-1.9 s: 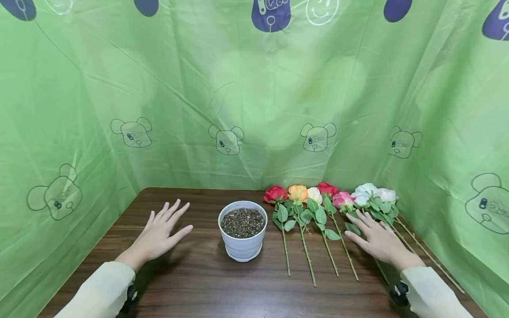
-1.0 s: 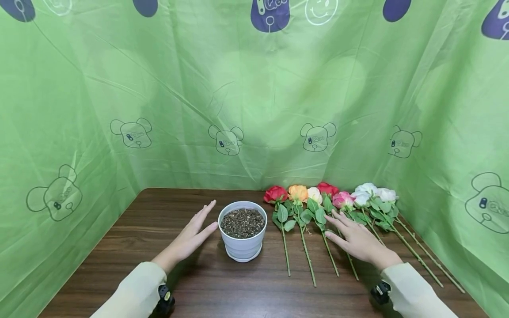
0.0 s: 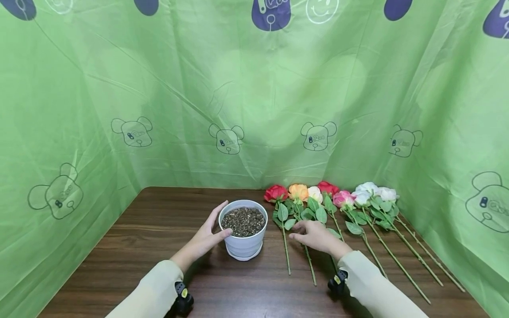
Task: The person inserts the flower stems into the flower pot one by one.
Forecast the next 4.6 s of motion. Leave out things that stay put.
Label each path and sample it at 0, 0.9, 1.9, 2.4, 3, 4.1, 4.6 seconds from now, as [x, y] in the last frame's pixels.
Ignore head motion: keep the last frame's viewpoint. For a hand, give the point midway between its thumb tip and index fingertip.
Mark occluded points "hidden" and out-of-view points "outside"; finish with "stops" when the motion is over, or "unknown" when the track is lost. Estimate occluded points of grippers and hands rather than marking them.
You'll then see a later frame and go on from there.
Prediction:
red rose: [281, 216] [281, 214] [270, 152] [246, 144] [231, 159] [225, 168] [228, 177]
right hand: [291, 234] [285, 233] [269, 186] [242, 182] [229, 190] [227, 206] [226, 211]

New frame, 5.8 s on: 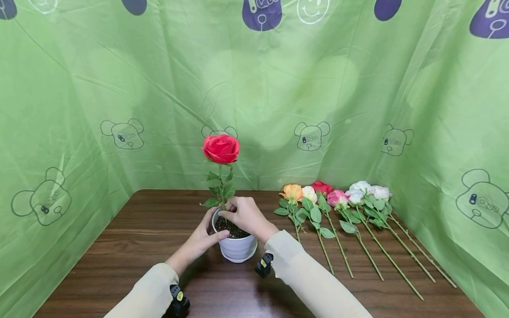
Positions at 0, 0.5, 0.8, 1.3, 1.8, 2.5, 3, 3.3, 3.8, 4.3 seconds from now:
right hand: [221, 215] [221, 215] [222, 215] [221, 215] [219, 215] [232, 209] [256, 212] [270, 218] [293, 237] [300, 246]

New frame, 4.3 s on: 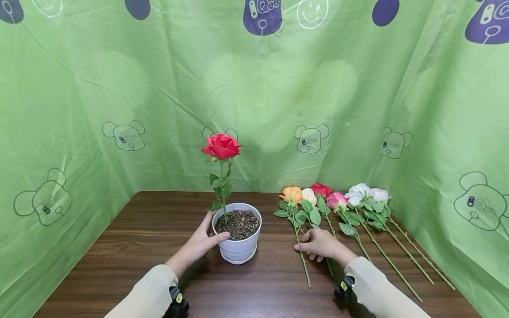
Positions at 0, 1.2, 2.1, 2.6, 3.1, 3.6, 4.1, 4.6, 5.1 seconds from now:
orange rose: [295, 223] [293, 215] [289, 172] [282, 152] [267, 135] [258, 141] [250, 153] [242, 155] [237, 157]
right hand: [299, 248] [298, 238] [292, 209] [283, 190] [263, 177] [245, 180] [236, 186] [232, 189] [229, 192]

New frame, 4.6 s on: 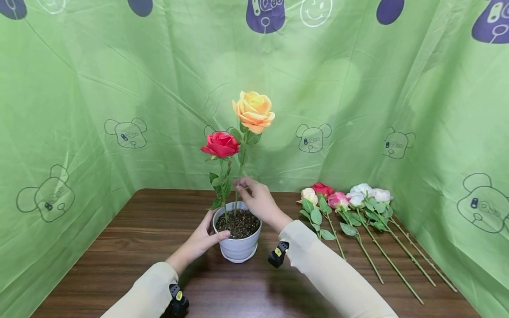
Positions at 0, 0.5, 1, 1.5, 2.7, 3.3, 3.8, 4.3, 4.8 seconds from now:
orange rose: [243, 154] [239, 156] [228, 158] [233, 160] [231, 162] [230, 162] [228, 162] [232, 162] [233, 162]
right hand: [234, 187] [230, 191] [229, 195] [230, 201] [230, 204] [229, 205] [230, 204] [232, 203] [238, 201]

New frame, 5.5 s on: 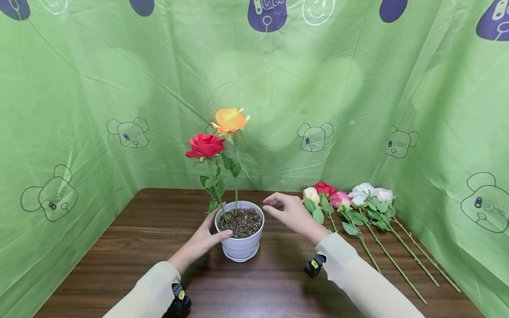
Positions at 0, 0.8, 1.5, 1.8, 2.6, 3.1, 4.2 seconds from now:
pale peach rose: [318, 219] [318, 219] [318, 219] [318, 219] [316, 223] [312, 211] [299, 172]
right hand: [262, 206] [294, 219] [320, 238] [322, 242] [322, 242] [318, 231] [299, 203]

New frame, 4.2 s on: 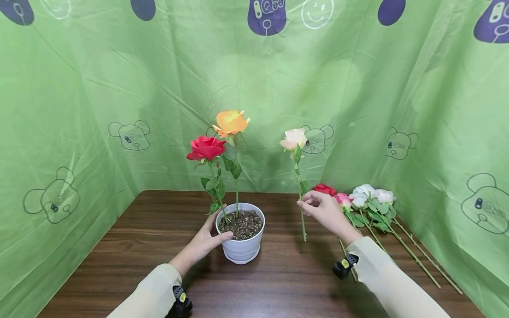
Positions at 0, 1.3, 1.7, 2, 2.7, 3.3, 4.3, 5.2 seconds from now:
pale peach rose: [298, 173] [262, 153] [254, 162] [254, 166] [254, 167] [251, 173] stops
right hand: [299, 205] [254, 187] [247, 190] [246, 193] [247, 200] [248, 205] [245, 208] [246, 210]

